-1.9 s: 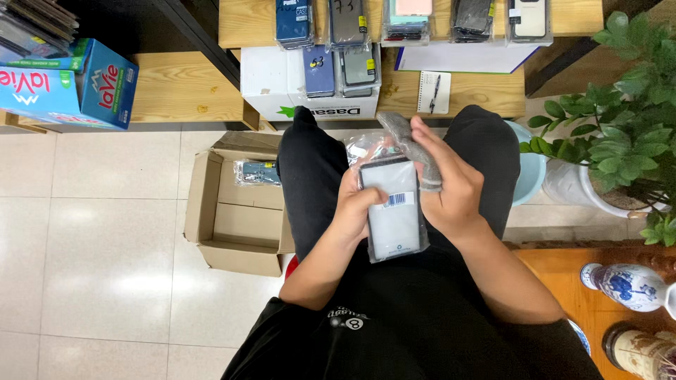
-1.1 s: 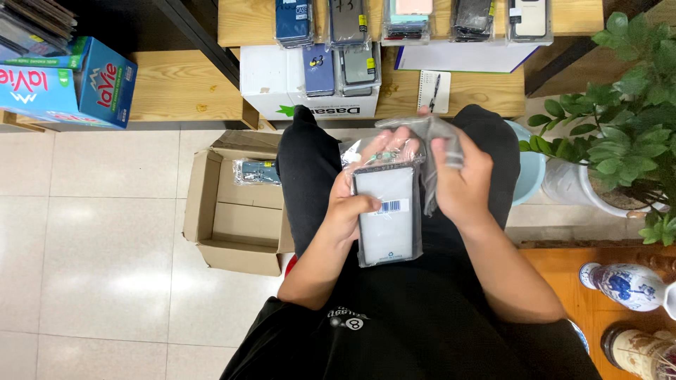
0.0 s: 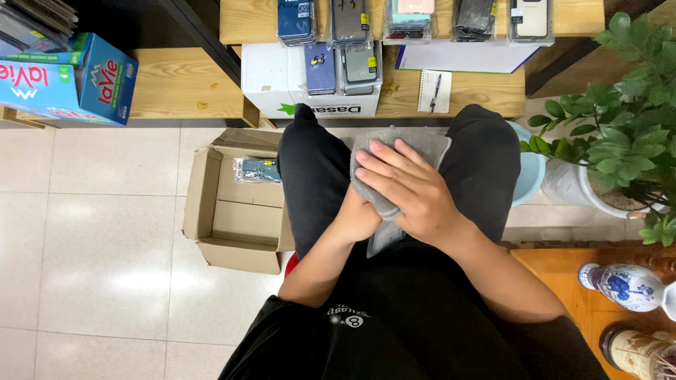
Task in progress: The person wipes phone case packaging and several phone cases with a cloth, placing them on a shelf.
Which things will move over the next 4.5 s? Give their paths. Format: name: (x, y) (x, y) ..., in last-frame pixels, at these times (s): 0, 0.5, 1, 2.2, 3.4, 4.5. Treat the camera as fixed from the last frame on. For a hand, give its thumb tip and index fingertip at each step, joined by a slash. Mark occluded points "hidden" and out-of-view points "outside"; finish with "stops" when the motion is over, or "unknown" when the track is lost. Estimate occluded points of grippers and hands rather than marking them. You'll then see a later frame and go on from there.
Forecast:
grey cloth: (399, 158) (410, 151) (433, 161) (402, 151) (460, 128) (383, 195)
bagged white phone case marked 53: (382, 234) (386, 212) (389, 205) (385, 208) (384, 161) (370, 148)
left hand: (388, 196)/(396, 147) (392, 199)/(396, 138) (393, 196)/(394, 132) (391, 197)/(386, 137) (352, 144)/(395, 122) (342, 130)/(393, 118)
right hand: (375, 189)/(356, 171) (412, 164)/(400, 146) (437, 172)/(436, 144) (408, 157)/(400, 137) (482, 139)/(471, 138) (365, 215)/(344, 208)

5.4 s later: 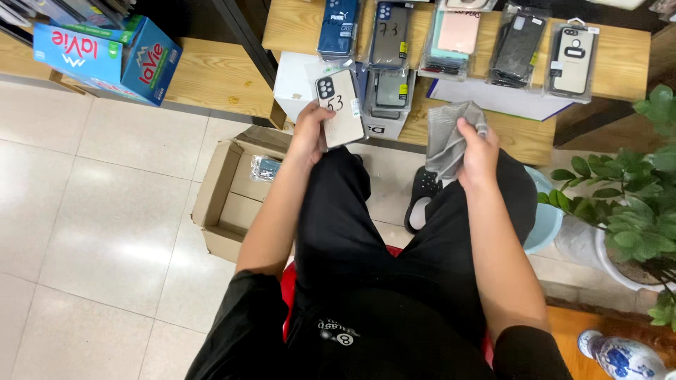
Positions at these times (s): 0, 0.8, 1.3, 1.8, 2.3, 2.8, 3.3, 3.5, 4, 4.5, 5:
grey cloth: (451, 137) (432, 134) (432, 131) (421, 126) (414, 118) (416, 123) (421, 116) (421, 130) (418, 135) (441, 120) (447, 122)
bagged white phone case marked 53: (339, 107) (341, 97) (347, 84) stops
left hand: (332, 113)/(330, 102) (335, 100)/(328, 84) (349, 106)/(343, 82) (413, 108)/(413, 106) (385, 111)/(387, 110) (393, 112)/(391, 115) (421, 118)/(434, 116) (400, 99)/(390, 93) (403, 108)/(405, 113) (424, 122)/(420, 112) (370, 70)/(366, 70)
right hand: (455, 119)/(462, 112) (444, 115)/(444, 113) (449, 112)/(446, 112) (442, 112)/(438, 106) (438, 118)/(439, 111) (435, 121)/(442, 115) (440, 116)/(427, 112) (438, 118)/(434, 117) (434, 120)/(431, 119) (503, 128)/(462, 106) (474, 116)/(466, 111)

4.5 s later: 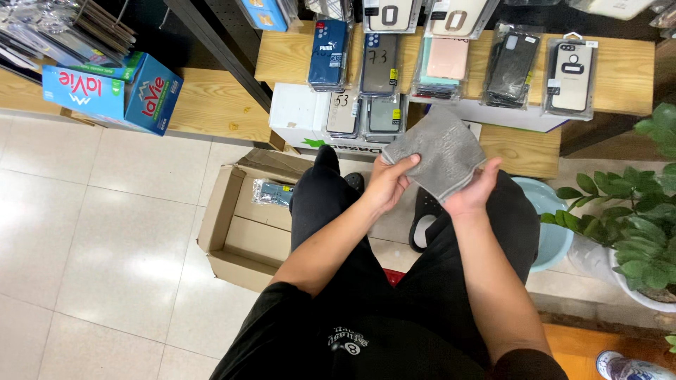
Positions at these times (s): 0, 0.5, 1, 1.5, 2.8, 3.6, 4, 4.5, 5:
grey cloth: (436, 152) (443, 151) (437, 159) (435, 156) (492, 248) (397, 264) (390, 266) (377, 290) (425, 320)
bagged blue Puma phone case: (328, 53) (328, 53) (328, 59) (320, 90) (389, 200) (387, 247) (379, 249) (388, 237) (381, 250)
left hand: (418, 155)/(414, 144) (361, 106)/(358, 104) (316, 79)/(308, 85) (309, 119)/(304, 108) (351, 204)/(381, 190) (373, 237)/(398, 210) (369, 237)/(409, 229) (350, 229)/(384, 248) (353, 238)/(394, 240)
right hand: (500, 160)/(458, 135) (470, 146)/(462, 139) (462, 140)/(455, 139) (461, 139)/(454, 141) (518, 252)/(524, 241) (378, 271)/(379, 241) (373, 287)/(347, 255) (353, 315)/(330, 289) (424, 323)/(434, 285)

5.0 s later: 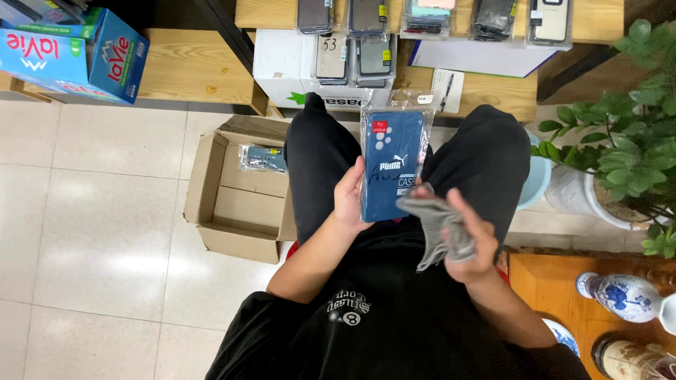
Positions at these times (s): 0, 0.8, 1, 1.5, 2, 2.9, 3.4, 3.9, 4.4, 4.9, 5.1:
grey cloth: (438, 224) (409, 208) (401, 226) (396, 253) (408, 209) (388, 273) (399, 234) (387, 275) (410, 225) (376, 282) (381, 293)
bagged blue Puma phone case: (392, 164) (405, 158) (398, 172) (390, 184) (389, 248) (381, 202) (387, 257) (384, 193) (388, 246) (363, 190) (363, 190)
left hand: (362, 156)/(404, 153) (367, 186)/(399, 171) (356, 176)/(399, 174) (349, 173)/(401, 174) (382, 203)/(404, 186) (337, 189)/(402, 193) (366, 194)/(412, 186) (337, 181)/(401, 182) (362, 187)/(410, 181) (323, 174)/(377, 169) (324, 176)/(372, 163)
right hand: (437, 227)/(445, 189) (401, 223)/(376, 199) (386, 244)/(364, 223) (384, 270)/(373, 250) (382, 227)/(380, 194) (375, 299)/(353, 276) (386, 231)/(375, 211) (374, 294)/(361, 268) (387, 230)/(381, 212) (372, 297)/(349, 284) (375, 307)/(356, 294)

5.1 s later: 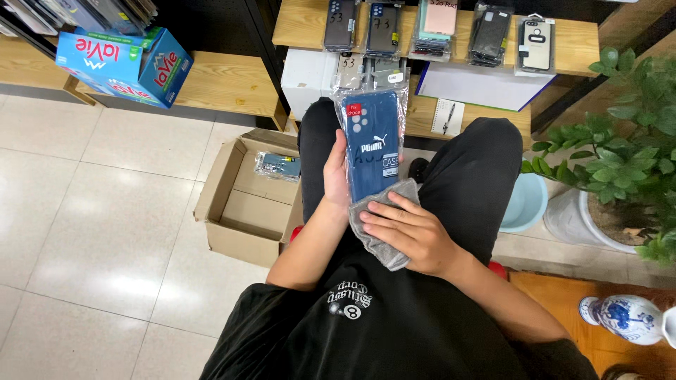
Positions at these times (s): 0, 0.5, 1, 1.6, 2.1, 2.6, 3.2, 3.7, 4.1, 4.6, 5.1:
grey cloth: (383, 224) (463, 170) (408, 198) (422, 186) (477, 187) (414, 197) (443, 168) (443, 160) (430, 139) (470, 151) (419, 198)
bagged blue Puma phone case: (373, 146) (397, 190) (394, 202) (390, 218) (400, 204) (380, 253) (400, 196) (403, 199) (406, 204) (411, 182) (390, 190)
left hand: (341, 131)/(382, 121) (391, 181)/(402, 132) (410, 176)/(420, 173) (403, 219)/(407, 161) (407, 204)/(408, 145) (409, 205)/(419, 160) (410, 195)/(412, 123) (435, 175)/(443, 115) (417, 174)/(425, 140) (413, 175)/(418, 109) (393, 172)/(400, 130)
right hand: (378, 236)/(362, 224) (473, 169)/(477, 146) (398, 225)/(383, 203) (407, 205)/(410, 177) (478, 191)/(488, 165) (393, 214)/(376, 195) (442, 171)/(443, 149) (430, 180)/(435, 148) (415, 150)/(409, 121) (478, 142)/(475, 118) (416, 200)/(410, 184)

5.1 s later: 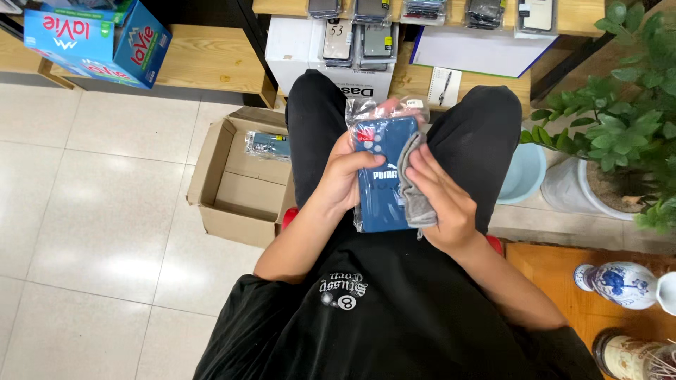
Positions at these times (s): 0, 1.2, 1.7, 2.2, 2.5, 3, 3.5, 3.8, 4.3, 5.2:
grey cloth: (415, 182) (411, 150) (387, 213) (441, 191) (395, 171) (393, 191) (391, 196) (386, 206) (411, 147) (377, 209)
bagged blue Puma phone case: (384, 173) (390, 176) (383, 154) (378, 158) (373, 162) (386, 150) (387, 152) (386, 153) (391, 183) (375, 144)
left hand: (386, 154)/(393, 108) (375, 125)/(398, 100) (354, 111)/(376, 81) (349, 114)/(371, 80) (356, 115)/(382, 83) (353, 111)/(377, 83) (359, 112)/(382, 85) (360, 111)/(383, 82) (375, 141)/(397, 114) (369, 123)/(375, 94)
right hand: (412, 184)/(405, 168) (402, 160)/(411, 132) (373, 227)/(355, 218) (432, 195)/(446, 156) (390, 188)/(380, 168) (385, 203)/(369, 193) (377, 216)/(355, 204) (377, 226)/(357, 217) (409, 144)/(399, 126) (362, 218)/(355, 207)

